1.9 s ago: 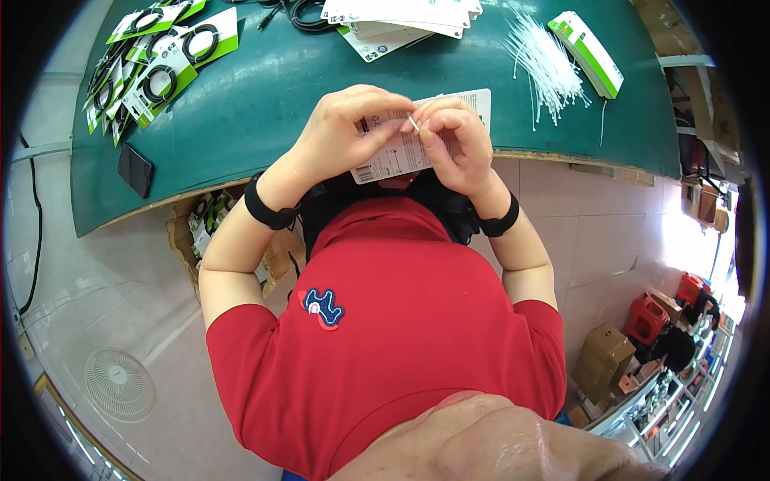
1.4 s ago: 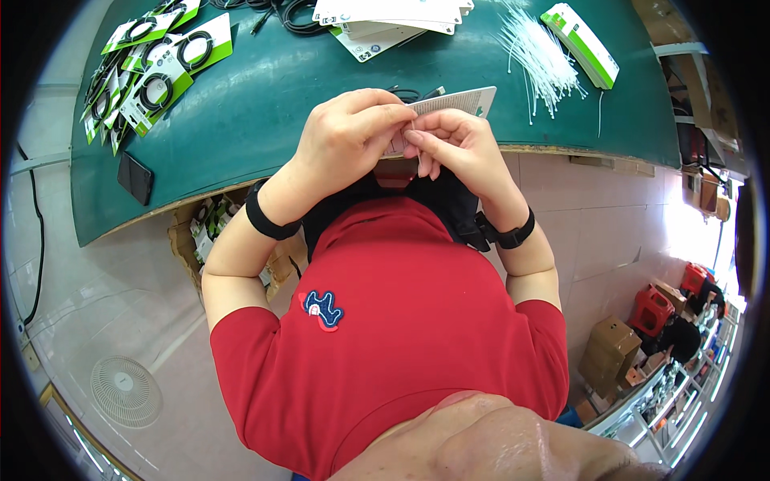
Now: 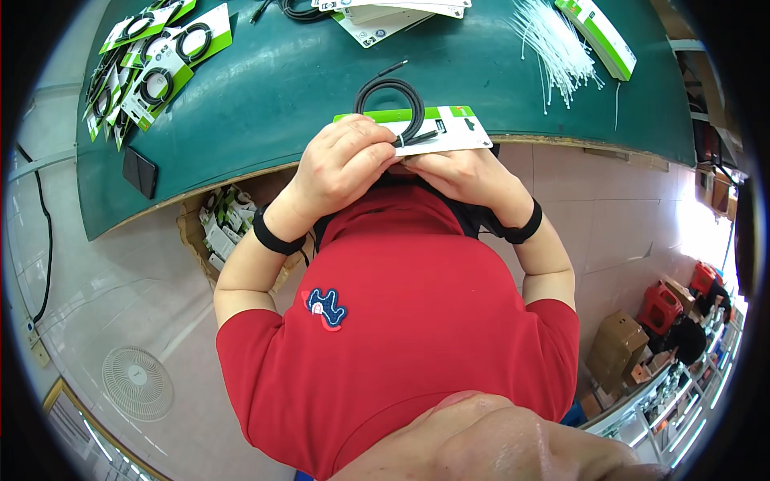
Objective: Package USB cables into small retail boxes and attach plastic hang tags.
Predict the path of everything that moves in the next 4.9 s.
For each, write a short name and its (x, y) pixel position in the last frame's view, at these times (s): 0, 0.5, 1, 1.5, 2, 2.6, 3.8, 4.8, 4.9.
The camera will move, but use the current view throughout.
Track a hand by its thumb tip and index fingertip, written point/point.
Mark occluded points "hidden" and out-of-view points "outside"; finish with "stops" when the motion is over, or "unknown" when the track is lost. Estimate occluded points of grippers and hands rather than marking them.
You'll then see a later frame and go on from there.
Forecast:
green and white packaging card: (411, 132) (406, 147) (403, 152) (401, 155) (403, 154) (409, 154) (396, 100) stops
coiled black USB cable: (390, 111) (397, 141) (395, 144) (398, 150) (396, 152) (392, 152) (381, 108) stops
white zip tie: (401, 141) (408, 169) (402, 171) (405, 174) (404, 176) (397, 177) (375, 79) stops
left hand: (390, 156)/(389, 148) (403, 188)/(402, 179) (382, 136)/(380, 120) (383, 133)/(383, 119) (382, 133)/(385, 123) (376, 133)/(381, 119) (352, 111)/(364, 95) stops
right hand: (419, 168)/(411, 162) (444, 137)/(448, 119) (409, 132)/(409, 117) (412, 135)/(411, 118) (436, 133)/(443, 121) (459, 129)/(460, 126) (468, 81)/(457, 73) (535, 48)/(529, 45) (535, 44)/(532, 40)

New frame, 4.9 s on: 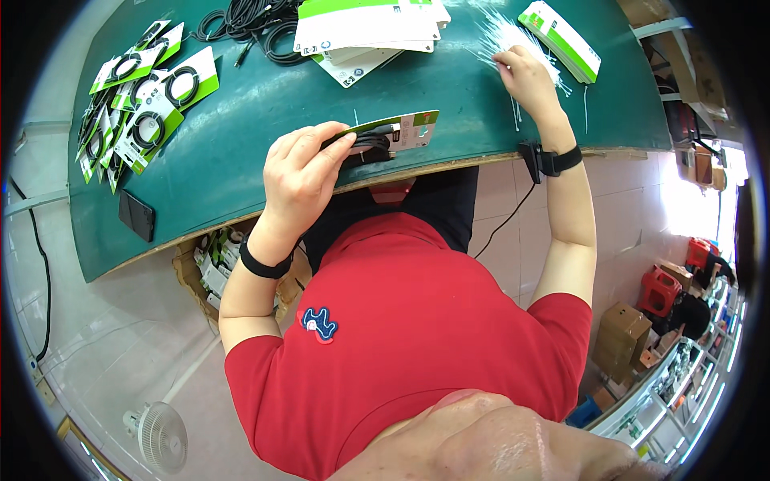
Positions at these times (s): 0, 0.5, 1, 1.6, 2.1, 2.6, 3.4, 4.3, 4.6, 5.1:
green and white packaging card: (380, 137) (380, 140) (379, 147) (377, 144) (379, 146) (380, 148) (381, 153) (383, 161) stops
coiled black USB cable: (366, 146) (367, 148) (368, 160) (365, 157) (370, 157) (372, 160) (374, 164) (380, 176) stops
white zip tie: (356, 119) (356, 121) (355, 131) (355, 126) (357, 129) (357, 131) (357, 134) (357, 137) (357, 138) (355, 118)
white zip tie: hidden (507, 124) (428, 96) (404, 100) (443, 84) (452, 92) (382, 98) (366, 119) (365, 123) (361, 144)
left hand: (343, 150)/(349, 137) (342, 152)/(347, 142) (345, 161)/(348, 153) stops
right hand: (502, 63)/(498, 60) (508, 103)/(511, 102) (441, 65)/(449, 71) (416, 64)/(419, 71) (466, 57)/(456, 61) (474, 68)/(459, 64) (384, 77)/(378, 82) (362, 102)/(363, 107) (360, 109)/(361, 115) (355, 135)/(357, 142)

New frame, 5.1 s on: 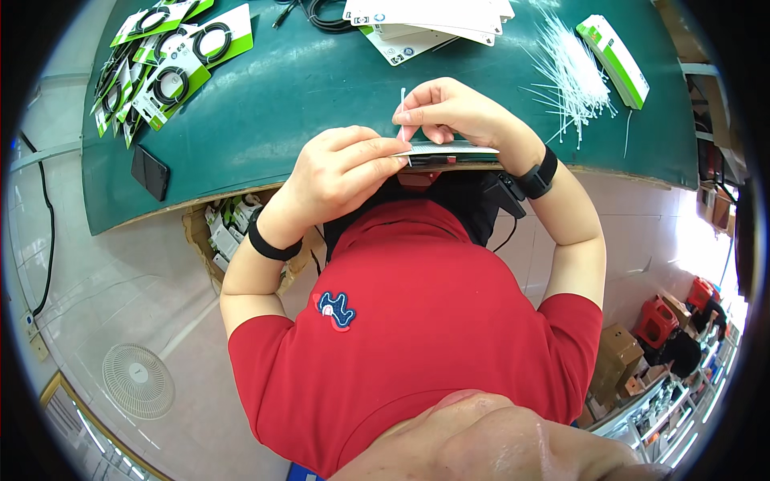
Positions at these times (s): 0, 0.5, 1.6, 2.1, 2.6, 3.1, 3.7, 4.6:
green and white packaging card: (427, 149) (401, 144) (426, 146) (428, 149) (429, 183) (426, 181) (428, 179) (432, 176)
coiled black USB cable: (423, 161) hidden hidden (419, 168) (427, 181) (427, 179) (428, 176) (429, 172)
white zip tie: (403, 100) (399, 111) (399, 114) (425, 182) (438, 205) (441, 204) (442, 201) (444, 197)
white zip tie: (403, 127) hidden (431, 204) (444, 173) (432, 138) stops
left hand: (389, 164)/(395, 159) (388, 154)/(395, 146) (390, 176)/(401, 168) (406, 160)/(417, 144) (415, 158)/(418, 144) (411, 156)/(416, 144) unknown
right hand: (399, 116)/(398, 124) (416, 150)/(414, 138) (426, 191)/(426, 197) (447, 177)/(446, 174) (437, 150)/(434, 142) (434, 150)/(443, 147) (432, 154)/(439, 150) (436, 156)/(444, 153)

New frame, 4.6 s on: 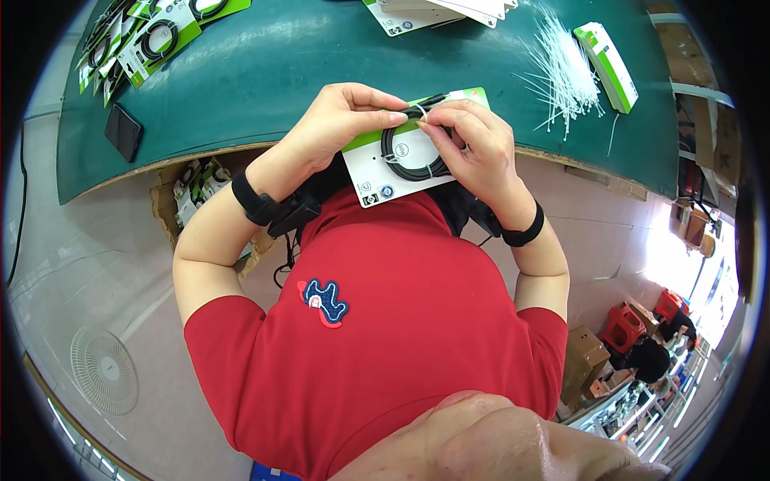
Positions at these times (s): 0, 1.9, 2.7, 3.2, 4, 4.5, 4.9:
green and white packaging card: (419, 148) (416, 140) (445, 167) (445, 140) (404, 101) stops
coiled black USB cable: (416, 144) (413, 138) (425, 173) (422, 147) (403, 100) stops
white zip tie: (430, 171) (427, 162) (434, 204) (436, 182) hidden hidden hidden
white zip tie: (422, 112) (416, 109) (414, 143) (409, 112) (377, 93) hidden hidden
left hand: (400, 118)/(406, 109) (401, 115)/(407, 104) (394, 149)/(407, 129) (389, 120)/(398, 90) (375, 101)/(370, 81) (382, 95)/(395, 76) (384, 99)/(392, 82)
right hand: (427, 126)/(435, 122) (428, 125)/(430, 119) (455, 153)/(440, 128) (468, 135)/(454, 99) (423, 90)/(426, 73) (418, 85)/(415, 79) (420, 115)/(419, 99)

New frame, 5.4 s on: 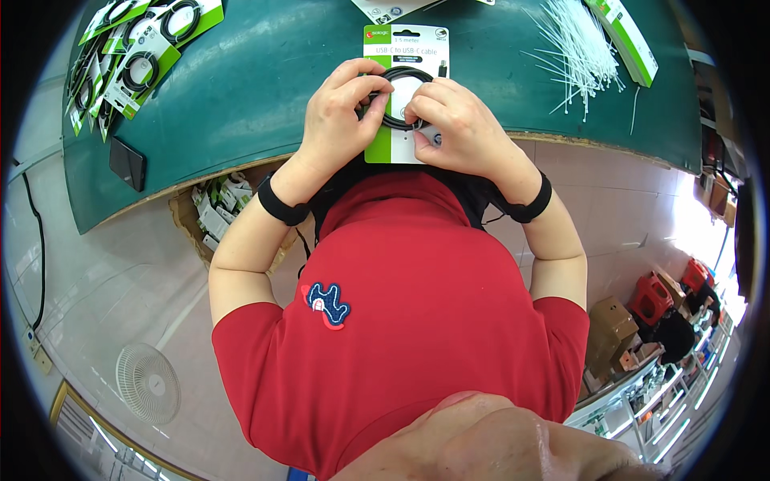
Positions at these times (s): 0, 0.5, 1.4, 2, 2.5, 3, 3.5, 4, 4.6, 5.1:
green and white packaging card: (407, 95) (405, 94) (405, 89) (389, 93) (389, 110) (409, 185) (451, 210) (423, 214) (425, 230) (428, 228)
coiled black USB cable: (402, 99) (404, 97) (398, 90) (389, 123) (390, 138) hidden hidden hidden hidden hidden
white zip tie: hidden hidden hidden (454, 104) (454, 117) (477, 151) (506, 165) (498, 195) (501, 201) (503, 202)
white zip tie: hidden hidden hidden hidden hidden (414, 139) (432, 168) (437, 158) (416, 206) (415, 209)
white zip tie: hidden hidden hidden hidden hidden (569, 60) (472, 88) (439, 155) (478, 85) (453, 87)
left hand: (383, 98)/(385, 89) (383, 96)/(387, 87) (372, 97)/(344, 66) (381, 143)/(389, 111) (380, 157)/(389, 131) (400, 184)/(414, 165) (431, 183)/(447, 168) (411, 204)/(432, 183) (410, 213)/(423, 202) (413, 212)/(425, 204)
right hand: (421, 134)/(418, 121) (424, 132)/(425, 118) (419, 132)/(415, 118) (563, 91)/(561, 89) (575, 100)/(567, 93) (584, 52)/(583, 43) (478, 80)/(474, 40) (453, 154)/(439, 141) (467, 101)/(466, 96) (442, 106)/(443, 101)

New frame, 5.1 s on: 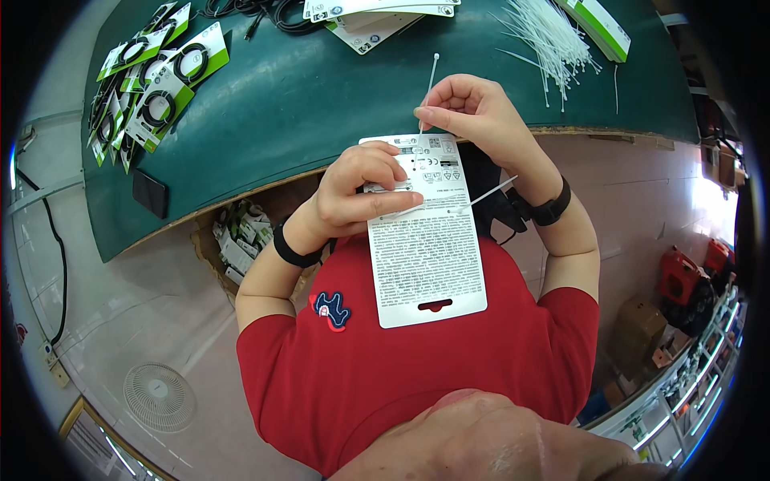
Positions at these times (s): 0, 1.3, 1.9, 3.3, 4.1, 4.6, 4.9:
green and white packaging card: (423, 226) (406, 205) (393, 206) (392, 208) (396, 207) (376, 74) (389, 73)
white zip tie: (491, 192) (461, 167) (443, 162) (449, 173) (449, 164) (431, 66) hidden
white zip tie: (409, 210) (409, 165) (377, 174) (383, 179) (384, 173) (351, 115) (362, 98)
white zip tie: (428, 96) (412, 100) (391, 110) (395, 113) (381, 113) hidden hidden
left hand: (409, 214)/(416, 203) (407, 190)/(389, 180) (395, 185)/(378, 172) (396, 198)/(380, 175) (385, 183)/(388, 161) (384, 119)/(380, 94) (389, 107)/(384, 84)
right hand: (421, 114)/(423, 110) (404, 123)/(404, 122) (391, 126)/(391, 128) (394, 128)/(398, 124) (388, 145)/(395, 142) (433, 73)/(421, 73) (418, 106)/(414, 93)

